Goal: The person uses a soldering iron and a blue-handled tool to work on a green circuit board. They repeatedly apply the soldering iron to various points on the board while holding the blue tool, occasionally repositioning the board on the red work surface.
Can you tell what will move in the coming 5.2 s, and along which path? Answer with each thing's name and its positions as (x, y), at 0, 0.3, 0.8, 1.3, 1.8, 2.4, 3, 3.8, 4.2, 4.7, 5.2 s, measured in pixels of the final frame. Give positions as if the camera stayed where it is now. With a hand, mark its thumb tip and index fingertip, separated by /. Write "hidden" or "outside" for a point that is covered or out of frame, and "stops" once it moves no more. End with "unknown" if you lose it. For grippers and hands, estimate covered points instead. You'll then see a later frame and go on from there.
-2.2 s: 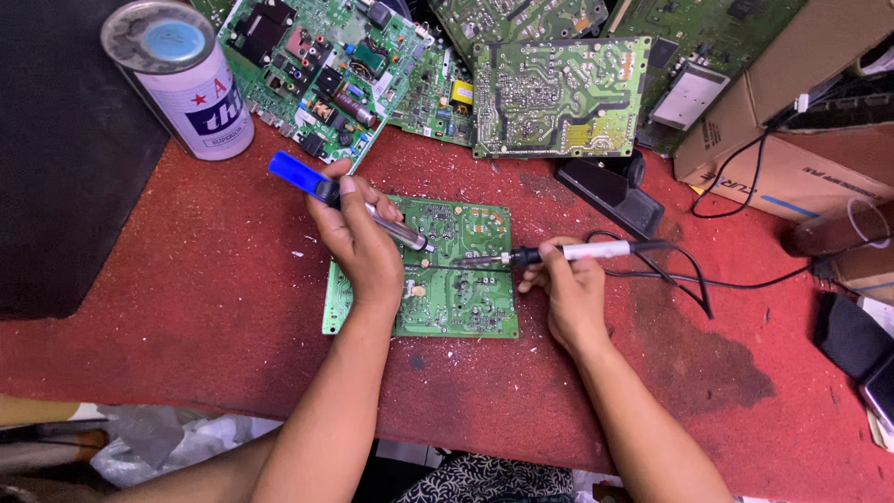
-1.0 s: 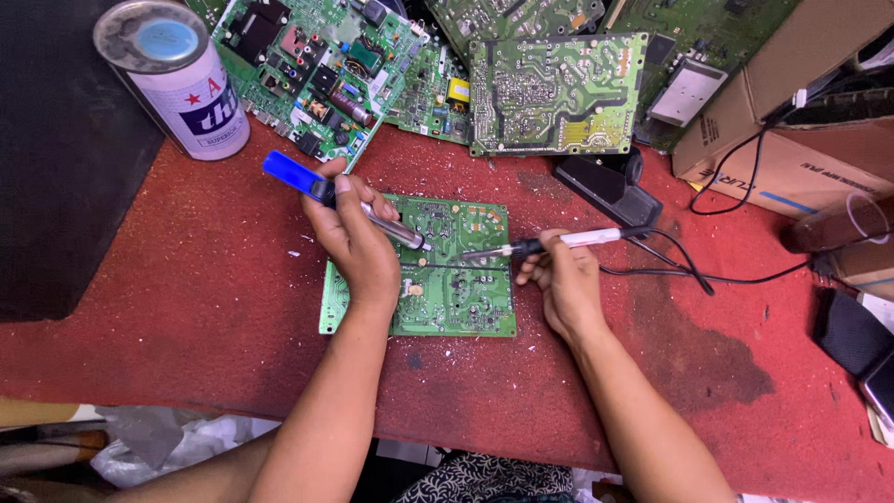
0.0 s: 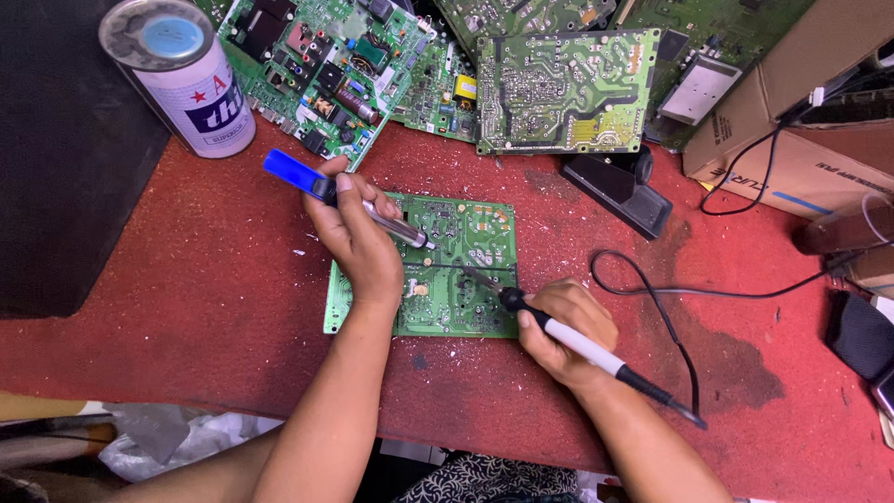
white and black soldering iron: (559, 331) (554, 336) (549, 334) (543, 328) (552, 331) (550, 329) (550, 327) (555, 335) (553, 332) (549, 342) (547, 344)
right hand: (516, 310)/(524, 302) (510, 314)/(519, 305) (507, 311)/(514, 302) (503, 308)/(510, 299) (510, 309)/(517, 301) (510, 308)/(519, 300) (510, 307)/(516, 298) (513, 317)/(519, 307) (510, 310)/(517, 301) (509, 319)/(512, 309) (504, 322)/(510, 313)

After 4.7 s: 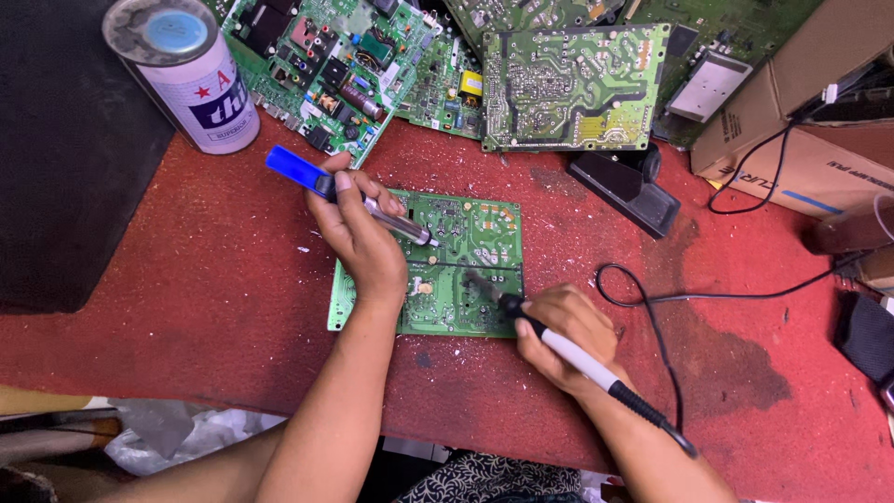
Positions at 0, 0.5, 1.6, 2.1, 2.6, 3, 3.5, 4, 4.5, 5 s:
white and black soldering iron: (556, 342) (554, 345) (560, 330) (557, 326) (554, 331) (563, 329) (566, 322) (563, 320) (564, 308) (569, 282)
right hand: (515, 319)/(518, 309) (511, 322)/(517, 313) (520, 309)/(527, 301) (519, 304)/(527, 297) (515, 309)/(523, 302) (525, 309)/(532, 302) (529, 305)/(537, 296) (525, 302)/(532, 295) (525, 291)/(532, 284) (526, 272)/(534, 268)

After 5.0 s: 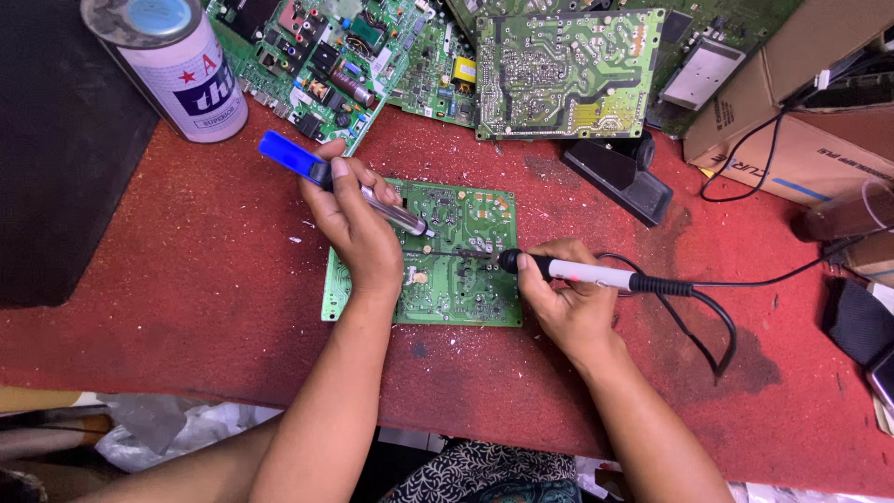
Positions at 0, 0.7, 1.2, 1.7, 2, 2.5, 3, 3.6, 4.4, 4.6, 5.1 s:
white and black soldering iron: (566, 270) (561, 266) (563, 263) (558, 258) (571, 257) (560, 246) (561, 237) (575, 255) (571, 274) stops
blue and silver desoldering pump: (346, 186) (354, 186) (357, 186) (361, 187) (362, 187) stops
left hand: (340, 166)/(340, 150) (345, 167)/(350, 148) (348, 166)/(355, 149) (352, 169)/(358, 149) (353, 168)/(361, 151) stops
right hand: (522, 260)/(531, 256) (516, 253)/(527, 251) (518, 250)/(529, 247) (511, 245)/(523, 247) (528, 247)/(534, 247) (512, 237)/(521, 240) (515, 228)/(520, 233) (531, 249)/(534, 247) (549, 270)/(545, 256) stops

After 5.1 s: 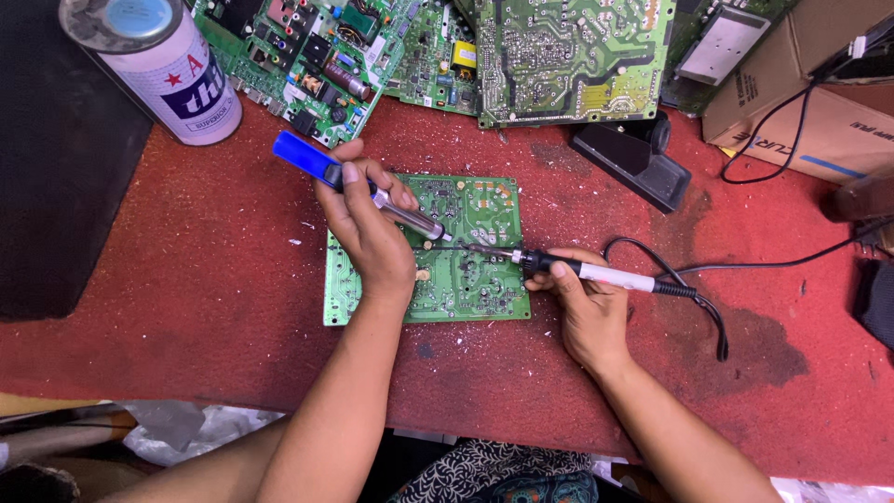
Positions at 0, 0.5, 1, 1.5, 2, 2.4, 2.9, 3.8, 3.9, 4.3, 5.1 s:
white and black soldering iron: (581, 270) (582, 273) (581, 277) (583, 271) (583, 266) (581, 269) (584, 267) (582, 189) (581, 186) (592, 209) (586, 227)
right hand: (556, 265)/(554, 251) (534, 270)/(544, 253) (527, 274)/(537, 259) (530, 268)/(543, 252) (529, 270)/(541, 254) (529, 270)/(540, 256) (534, 269)/(542, 254) (537, 206)/(537, 202) (538, 204)/(538, 203) (546, 216)/(548, 212) (548, 222)/(548, 219)

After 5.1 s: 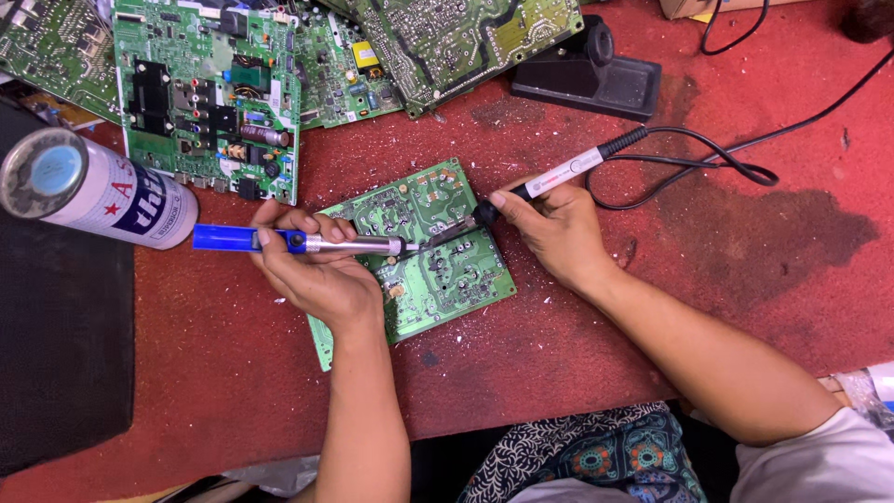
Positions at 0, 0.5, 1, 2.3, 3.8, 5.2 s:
white and black soldering iron: (535, 186) (536, 192) (534, 212) (533, 215) (528, 221) (579, 173)
blue and silver desoldering pump: (304, 242) (306, 241) (305, 241) (306, 241) (301, 244) (358, 217)
left hand: (265, 235)/(270, 208) (266, 233)/(270, 205) (279, 221)/(270, 206) (290, 222)/(271, 206) (285, 224)/(264, 210) (388, 197)/(360, 171)
right hand: (494, 196)/(494, 192) (493, 204)/(494, 192) (488, 227)/(492, 212) (486, 227)/(492, 215) (481, 233)/(489, 217) (529, 174)/(531, 167)

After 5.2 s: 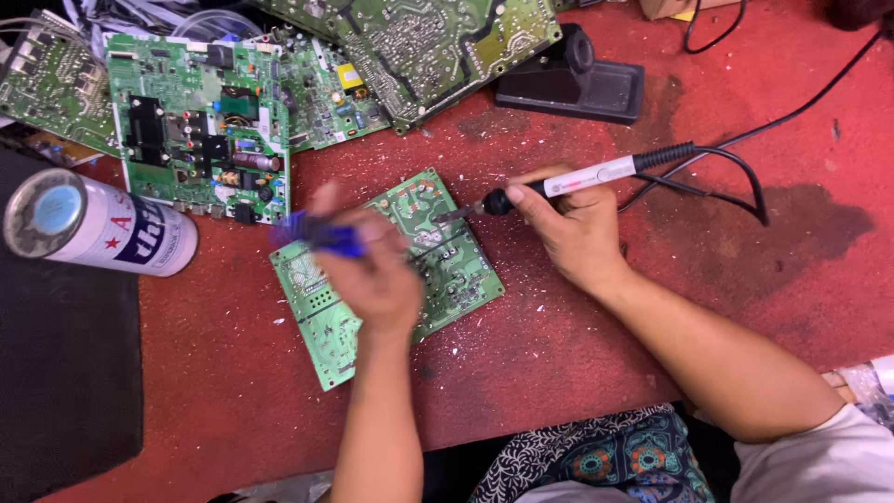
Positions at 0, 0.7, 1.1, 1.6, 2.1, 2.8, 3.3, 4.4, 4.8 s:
white and black soldering iron: (559, 184) (528, 199) (529, 188) (517, 187) (542, 177) (548, 180) (536, 182) (547, 184) (541, 197)
blue and silver desoldering pump: (342, 240) (287, 279) (227, 282) (262, 262) (220, 308) (235, 305) (234, 291) (297, 268) (281, 260)
green circuit board with black dividing lines: (387, 275) (387, 275) (387, 275) (391, 277) (362, 251) (370, 229) (382, 269) (397, 272) (397, 272)
left hand: (370, 219)/(342, 196) (226, 262)/(227, 230) (176, 255)/(186, 225) (289, 249)/(278, 253) (249, 262)/(235, 277) (256, 260)/(230, 255) (270, 245)/(244, 234) (255, 235)/(270, 218) (236, 235)/(237, 221)
right hand: (509, 187)/(511, 180) (488, 208)/(490, 201) (499, 185)/(490, 179) (507, 173)/(479, 181) (551, 159)/(507, 167) (570, 158)/(526, 173) (545, 155)/(505, 175) (509, 187)/(505, 186) (495, 205)/(494, 200)

